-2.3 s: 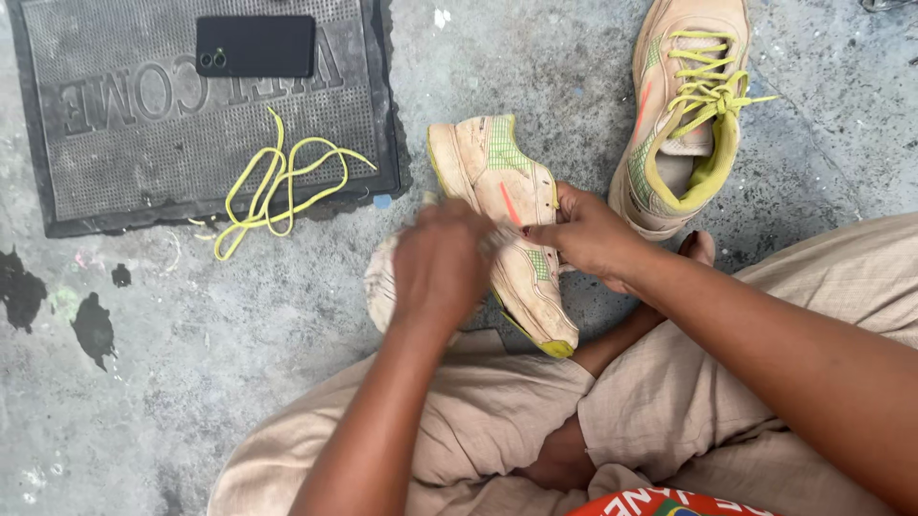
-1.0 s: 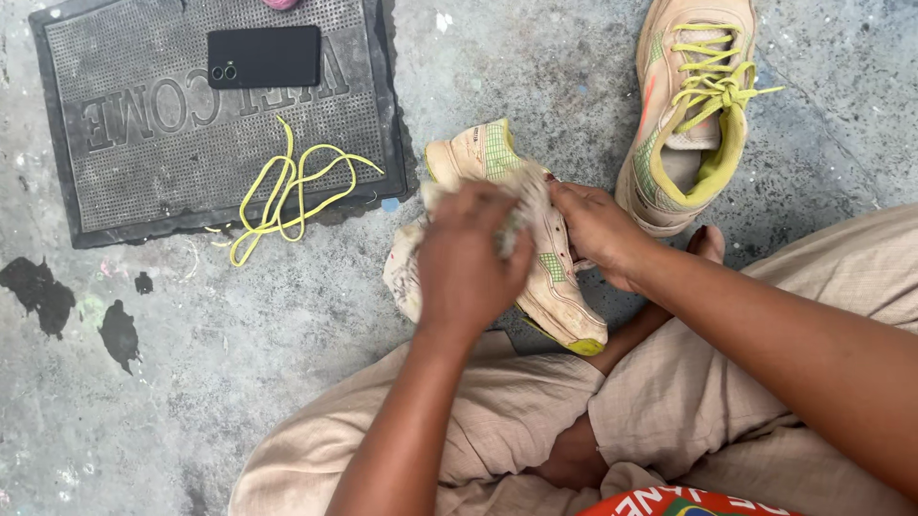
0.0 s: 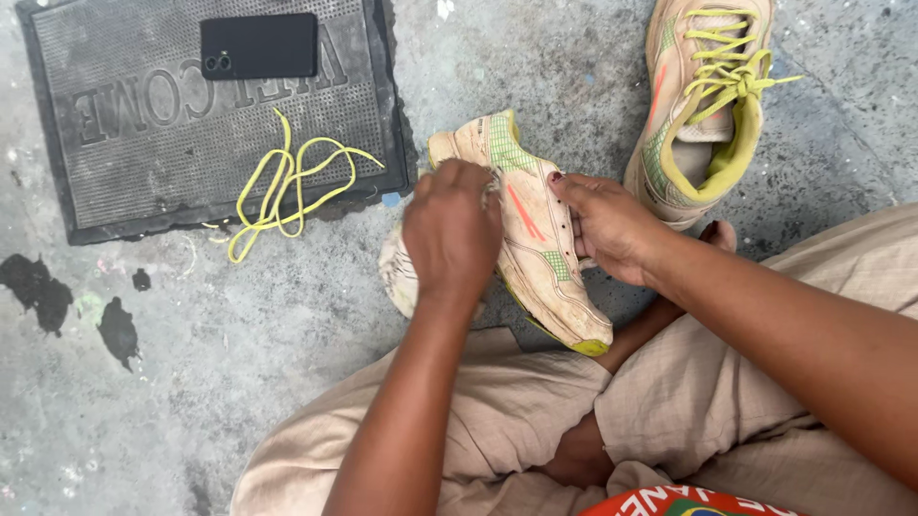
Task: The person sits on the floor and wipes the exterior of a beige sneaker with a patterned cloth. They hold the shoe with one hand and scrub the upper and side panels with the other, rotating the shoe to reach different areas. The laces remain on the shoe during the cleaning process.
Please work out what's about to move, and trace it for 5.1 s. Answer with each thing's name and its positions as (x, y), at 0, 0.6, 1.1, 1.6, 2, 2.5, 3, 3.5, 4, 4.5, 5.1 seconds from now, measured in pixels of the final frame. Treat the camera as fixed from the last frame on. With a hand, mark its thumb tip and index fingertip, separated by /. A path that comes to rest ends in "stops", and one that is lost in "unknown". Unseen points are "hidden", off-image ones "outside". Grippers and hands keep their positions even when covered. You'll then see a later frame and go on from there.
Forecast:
patterned white cloth: (402, 258) (422, 258) (404, 257) (417, 251) (415, 244) (395, 242) (388, 249) (410, 254) (417, 264) (415, 254) (402, 253)
left hand: (500, 209)/(501, 199) (519, 208)/(531, 198) (494, 189)/(499, 176) (512, 203)/(521, 186) (515, 200)/(524, 184) (497, 193)/(506, 178) (486, 198)/(492, 181) (504, 228)/(512, 222) (528, 248)/(533, 240) (520, 236)/(527, 218) (494, 196)/(499, 182)
right hand: (557, 185)/(536, 199) (550, 191)/(527, 183) (543, 201)/(520, 189) (533, 246)/(507, 184) (534, 248)/(505, 183) (531, 251)/(500, 191) (538, 250)/(504, 187) (546, 247)/(509, 182) (548, 241)/(513, 182) (545, 238)/(512, 180) (540, 247)/(505, 187)

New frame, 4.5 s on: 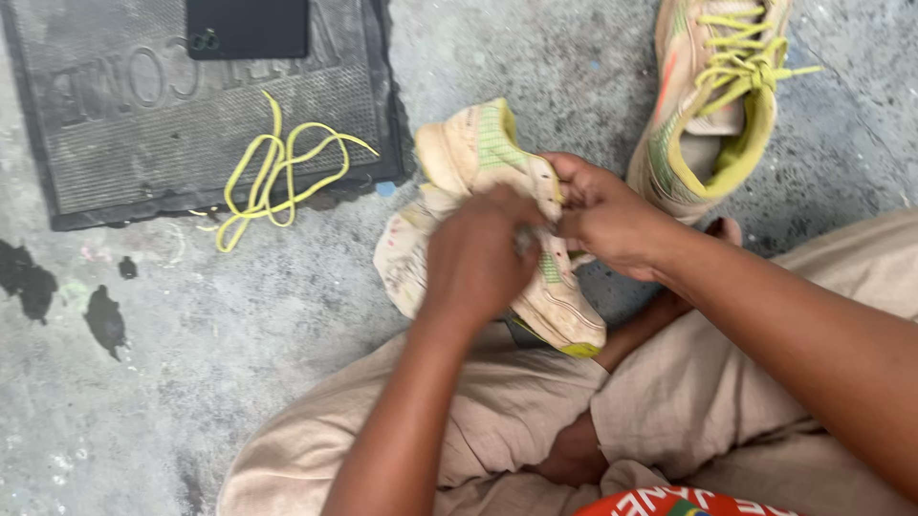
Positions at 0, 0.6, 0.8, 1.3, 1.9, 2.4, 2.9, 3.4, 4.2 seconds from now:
unlaced beige sneaker: (522, 226) (520, 234) (527, 234) (509, 232) (515, 224) (513, 218) (513, 216) (507, 214) (527, 234)
patterned white cloth: (413, 247) (399, 246) (409, 241) (389, 247) (414, 244) (412, 249) (414, 254) (420, 267) (416, 261)
left hand: (525, 229)/(533, 210) (498, 186)/(504, 171) (515, 189)/(526, 181) (491, 165)/(493, 144) (524, 247)/(533, 227) (522, 269)/(534, 255) (530, 275)/(540, 261) (542, 270)/(548, 261) (522, 185)/(526, 170)
right hand: (552, 231)/(518, 167) (546, 239)/(511, 174) (544, 240)/(511, 175) (546, 245)/(514, 182) (549, 207)/(511, 168) (543, 196)/(510, 171) (547, 187)/(517, 166) (549, 192)/(516, 160) (564, 137)/(506, 158)

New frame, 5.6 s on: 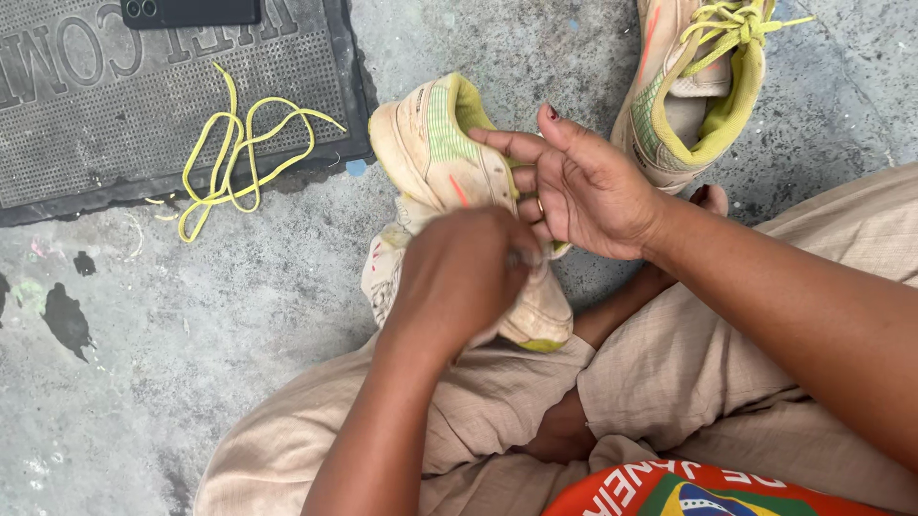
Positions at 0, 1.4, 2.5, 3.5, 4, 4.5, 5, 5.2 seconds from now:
unlaced beige sneaker: (479, 204) (493, 221) (490, 218) (492, 212) (491, 211) (501, 214) stops
patterned white cloth: (392, 258) (376, 260) (372, 265) (370, 255) (365, 263) (376, 262) (383, 252) (378, 249)
left hand: (521, 252)/(528, 243) (491, 188)/(499, 171) (475, 187)/(474, 162) (465, 210)/(469, 187) (460, 204)/(461, 178) (480, 195)/(486, 166) (484, 184)/(498, 163) (471, 184)/(492, 162)
right hand: (554, 103)/(474, 135) (551, 112)/(474, 127) (540, 121)/(475, 126) (520, 231)/(478, 117) (523, 230)/(479, 118) (526, 229)/(486, 119) stops

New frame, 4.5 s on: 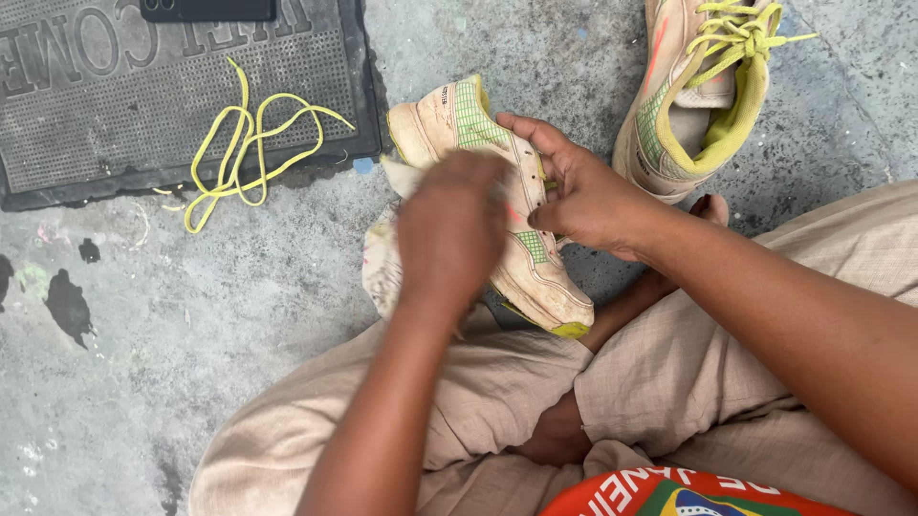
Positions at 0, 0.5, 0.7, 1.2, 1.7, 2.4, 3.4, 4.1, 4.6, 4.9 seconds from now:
patterned white cloth: (387, 251) (395, 241) (389, 239) (387, 236) (382, 234) (371, 240) (386, 236) (368, 241) (426, 262) (388, 236)
left hand: (492, 190)/(499, 162) (496, 180)/(511, 160) (483, 180)/(505, 160) (480, 172)/(499, 157) (478, 167)/(500, 152) (455, 161)/(466, 139) (484, 165)/(499, 139) (456, 140)/(461, 120) (437, 142)/(441, 119) (489, 193)/(501, 168)
right hand: (535, 226)/(500, 118) (531, 224)/(502, 115) (531, 223)/(502, 114) (533, 223)/(500, 115) (534, 222)/(501, 113) (527, 225)/(493, 115) (530, 226)/(508, 117) (522, 229)/(492, 150) stops

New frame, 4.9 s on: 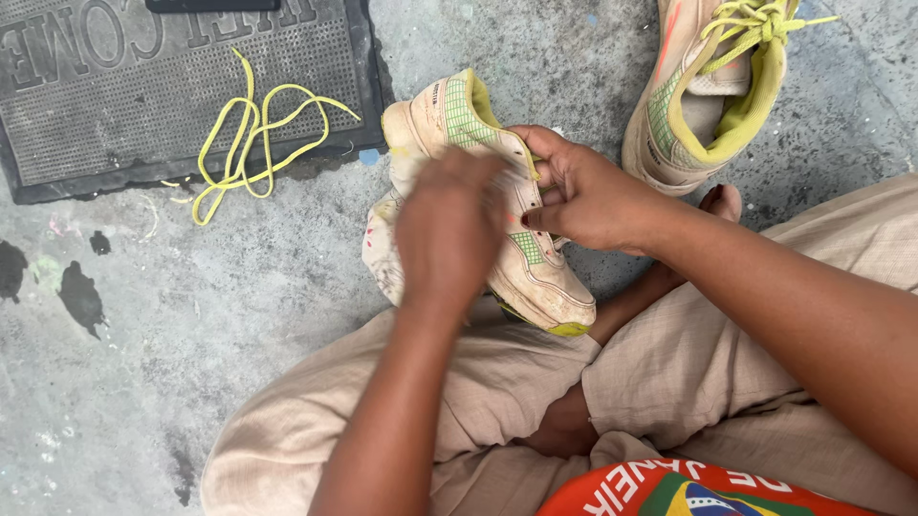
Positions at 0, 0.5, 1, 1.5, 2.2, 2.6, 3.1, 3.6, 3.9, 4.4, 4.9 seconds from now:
unlaced beige sneaker: (508, 206) (495, 207) (493, 202) (493, 200) (496, 196) (495, 190) (504, 198) (497, 200) (497, 192) stops
patterned white cloth: (387, 234) (375, 258) (376, 245) (432, 281) (400, 244) (402, 243) (391, 236) (448, 277) (400, 241) (391, 237) (390, 235)
left hand: (489, 189)/(501, 164) (465, 203)/(464, 180) (463, 217)/(467, 201) (460, 204)/(460, 186) (515, 236)/(513, 216) (521, 227)/(517, 209) (498, 210)/(501, 187) (472, 179)/(468, 161) (517, 218)/(518, 204) (509, 226)/(508, 214) (497, 236)/(498, 220)
right hand: (528, 225)/(495, 140) (536, 223)/(487, 150) (533, 216)/(487, 153) (534, 211)/(492, 149) (543, 214)/(496, 151) (540, 210)/(497, 142) stops

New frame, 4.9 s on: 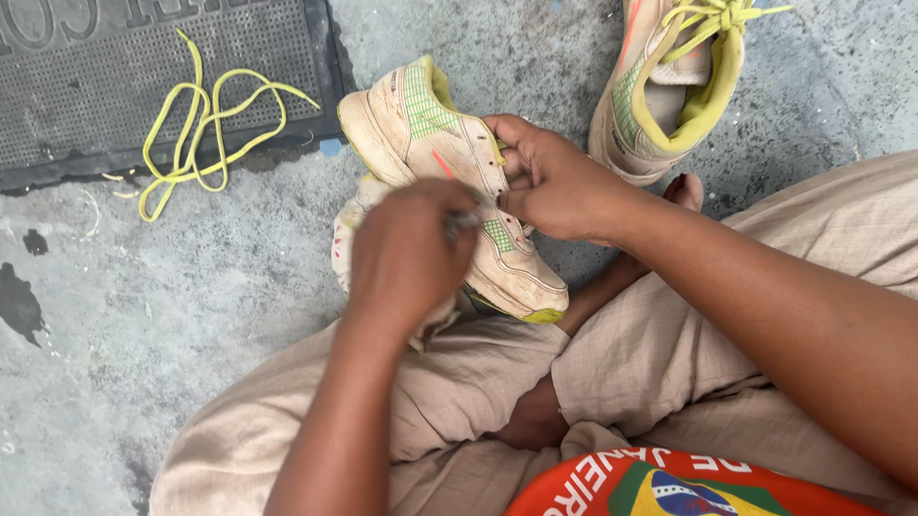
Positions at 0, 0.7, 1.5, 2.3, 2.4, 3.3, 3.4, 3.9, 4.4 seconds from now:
unlaced beige sneaker: (458, 183) (464, 189) (471, 192) (473, 190) (470, 194) (472, 194) (461, 195) (461, 202) (470, 205)
patterned white cloth: (350, 232) (412, 276) (424, 270) (358, 229) (419, 275) (342, 238) (412, 275) (335, 247) (343, 241)
left hand: (463, 231)/(464, 214) (434, 170)/(430, 156) (451, 168)/(446, 151) (485, 197)/(488, 179) (456, 171)/(454, 155) (446, 165)/(451, 146) (433, 157)/(432, 135) (428, 150)/(425, 134) (443, 162)/(444, 137)
right hand: (502, 206)/(457, 140) (498, 198)/(460, 138) (510, 211)/(467, 137) (505, 212)/(465, 133) (502, 217)/(458, 145) (504, 218)/(461, 144) (502, 221)/(458, 148) (488, 220)/(453, 146) (488, 222)/(453, 143)

